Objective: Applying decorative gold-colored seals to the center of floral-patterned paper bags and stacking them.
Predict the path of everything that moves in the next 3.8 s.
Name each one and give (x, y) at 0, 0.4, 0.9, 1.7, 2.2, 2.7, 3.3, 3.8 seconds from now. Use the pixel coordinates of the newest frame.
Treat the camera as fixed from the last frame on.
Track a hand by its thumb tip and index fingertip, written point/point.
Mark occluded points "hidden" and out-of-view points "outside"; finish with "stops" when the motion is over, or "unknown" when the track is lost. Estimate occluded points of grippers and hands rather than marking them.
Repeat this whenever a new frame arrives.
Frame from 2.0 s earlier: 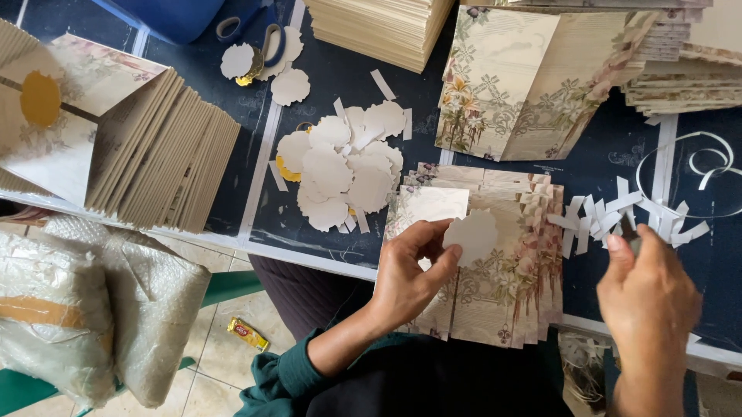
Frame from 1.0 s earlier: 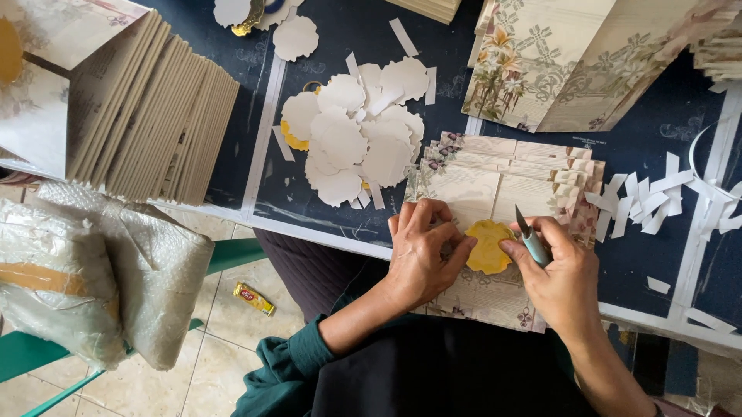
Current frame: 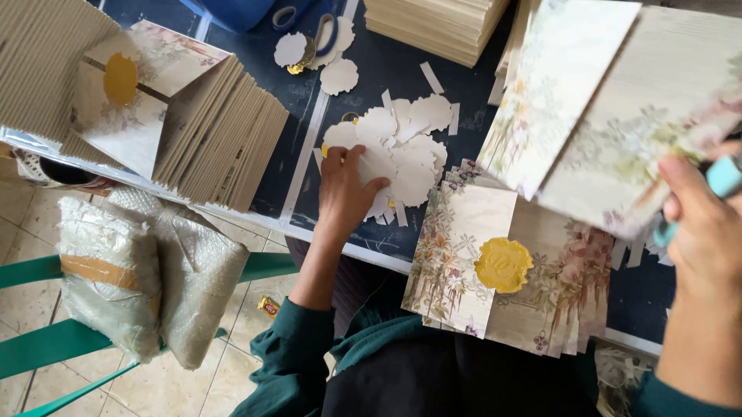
light blue utility knife: (719, 181) (611, 308) (627, 308) (553, 243) (547, 300) (586, 279) (556, 271) outside
gold scalloped seal: hidden hidden hidden (527, 253) (531, 252) (526, 269) (514, 270) (517, 273)
floral paper bag: (609, 114) (512, 269) stops
left hand: (385, 180)/(361, 148) (364, 162)/(349, 168) (373, 171)/(389, 155) (508, 254)/(510, 266) (512, 260)/(517, 270) (506, 262)/(496, 264) (498, 266)/(479, 272) (456, 235)/(443, 226)
right hand: (675, 159)/(701, 166) (575, 301)/(592, 291) (587, 300)/(621, 264) (555, 264)/(571, 225) (522, 283)/(567, 251) (545, 271)/(554, 254) (529, 267)/(538, 258) outside

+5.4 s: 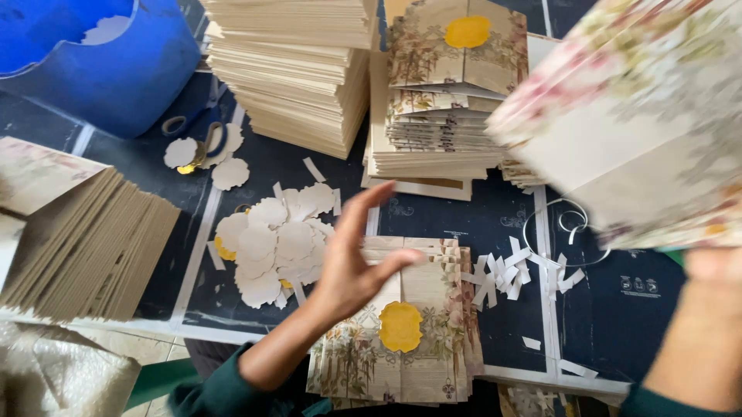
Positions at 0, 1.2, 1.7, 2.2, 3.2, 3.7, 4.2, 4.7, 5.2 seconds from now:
light blue utility knife: hidden (536, 209) (565, 257) (541, 202) (419, 311) (421, 323) (423, 337) (443, 317) (427, 308)
gold scalloped seal: hidden hidden hidden hidden (377, 294) (402, 305) (398, 302) (391, 323) (381, 319)
floral paper bag: hidden (468, 177) (481, 207) (472, 158) (383, 325) stops
left hand: (421, 257)/(392, 183) (259, 238)/(238, 215) (263, 250)/(254, 224) (265, 248)/(253, 214) (368, 302)/(393, 289) (398, 318)/(408, 332) (408, 329)/(413, 313) (375, 317)/(371, 323) (376, 320)/(365, 329)

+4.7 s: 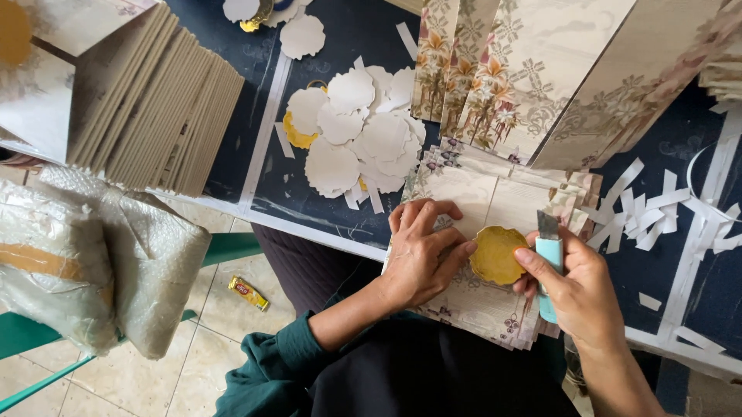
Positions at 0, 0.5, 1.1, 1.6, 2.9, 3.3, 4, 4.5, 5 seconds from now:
light blue utility knife: (548, 255) (529, 241) (626, 181) hidden (537, 266) (655, 234) (552, 237) (543, 244) (532, 243)
gold scalloped seal: (499, 255) (482, 247) (484, 251) (484, 251) hidden hidden hidden hidden hidden
gold scalloped seal: hidden hidden hidden hidden (529, 240) (509, 246) (501, 238) (491, 247) (487, 252)
floral paper bag: (586, 75) (586, 75) (586, 75) (629, 53) (489, 255) stops
left hand: (474, 243)/(462, 247) (467, 244)/(450, 251) (471, 241)/(445, 249) (369, 126)/(353, 107) (505, 254)/(507, 274) (492, 257)/(475, 282) (473, 232)/(462, 235) (472, 231)/(461, 232) (474, 239)/(453, 247)
right hand: (518, 254)/(522, 243) (502, 243)/(510, 244) (569, 170)/(605, 177) (708, 126)/(700, 135) (545, 283)/(557, 236) (656, 249)/(665, 231) (513, 240)/(521, 226) (507, 249)/(516, 238) (500, 250)/(519, 239)

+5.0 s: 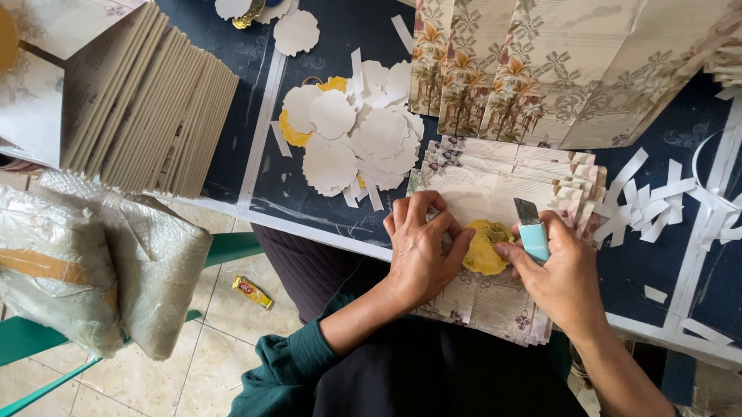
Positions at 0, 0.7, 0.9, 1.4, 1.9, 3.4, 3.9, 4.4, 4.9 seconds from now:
light blue utility knife: (532, 236) (567, 239) (569, 239) (702, 99) (686, 298) hidden (601, 282) (549, 236) (531, 242)
gold scalloped seal: hidden hidden hidden hidden hidden (539, 238) (548, 228) (495, 240) (485, 248)
floral paper bag: (597, 67) (597, 67) (597, 67) (597, 67) (604, 166) (487, 251) stops
left hand: (472, 234)/(451, 242) (485, 359)/(491, 247) (475, 335)/(463, 242) (479, 343)/(470, 246) (346, 130)/(320, 88) (512, 259)/(530, 227) (545, 270)/(544, 211) (478, 237)/(467, 241) (471, 242)/(452, 252)
right hand: (500, 244)/(519, 232) (536, 238)/(536, 235) (540, 232)/(539, 234) (622, 98)/(699, 90) (665, 245)/(691, 222) (579, 251)/(595, 201) (559, 253)/(577, 264) (511, 234)/(519, 219) (499, 247)/(516, 233)

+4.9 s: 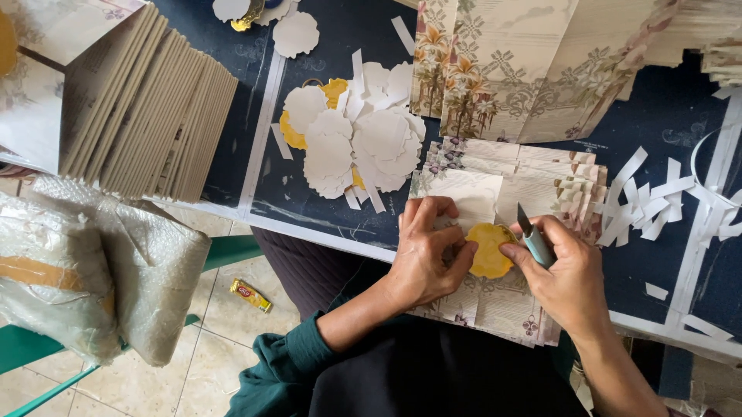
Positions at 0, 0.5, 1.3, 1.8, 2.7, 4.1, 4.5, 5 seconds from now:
light blue utility knife: (534, 242) (632, 149) (678, 273) (574, 259) (544, 276) (531, 249) (684, 172) (709, 109)
gold scalloped seal: hidden hidden hidden (433, 148) (547, 227) (491, 248) stops
floral paper bag: (547, 67) (547, 67) (555, 223) (491, 252) stops
floral paper bag: hidden hidden (533, 44) (533, 44) (533, 44) (533, 44) (533, 44) (607, 36)
left hand: (475, 243)/(456, 253) (464, 230)/(443, 236) (396, 153)/(365, 111) (421, 167)/(416, 146) (526, 256)/(526, 250) (482, 242)/(454, 252) (428, 196)/(405, 205) (399, 167)/(386, 119)
right hand: (502, 248)/(518, 233) (561, 149)/(620, 132) (631, 257)/(647, 252) (563, 275)/(577, 223) (526, 257)/(561, 237) (509, 247)/(524, 258) (627, 166)/(713, 122) (654, 93)/(679, 88)

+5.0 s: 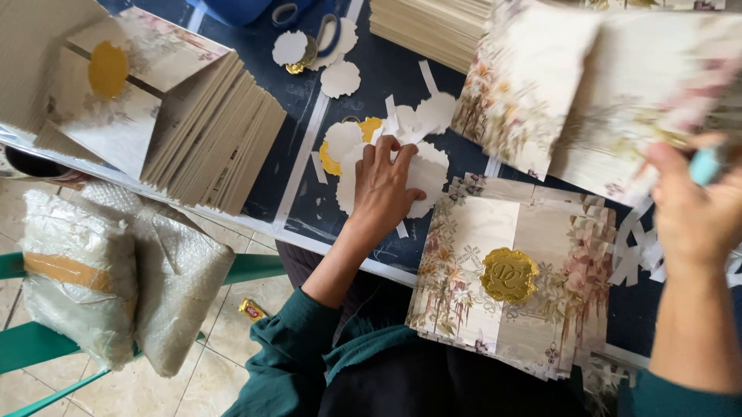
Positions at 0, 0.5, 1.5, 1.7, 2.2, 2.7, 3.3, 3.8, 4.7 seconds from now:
light blue utility knife: (705, 164) (618, 331) (651, 328) (659, 332) (563, 292) (665, 259) (588, 300) (560, 287) (655, 271)
gold scalloped seal: hidden hidden hidden (432, 184) (526, 231) (535, 270) (531, 290) (509, 284) (510, 289)
floral paper bag: (609, 98) (514, 282) stops
left hand: (421, 197)/(413, 153) (428, 206)/(419, 181) (426, 210)/(419, 175) (430, 201)/(424, 176) (509, 247)/(484, 247) (517, 286)/(500, 292) (496, 268)/(494, 269) (492, 273)/(478, 277) (473, 289)/(450, 258)
right hand: (655, 148)/(678, 144) (579, 320)/(605, 297) (617, 317)/(642, 289) (622, 316)/(647, 289) (559, 314)/(577, 269) (651, 273)/(680, 243) (551, 290)/(553, 277) (526, 284)/(534, 279) (603, 263)/(642, 257)

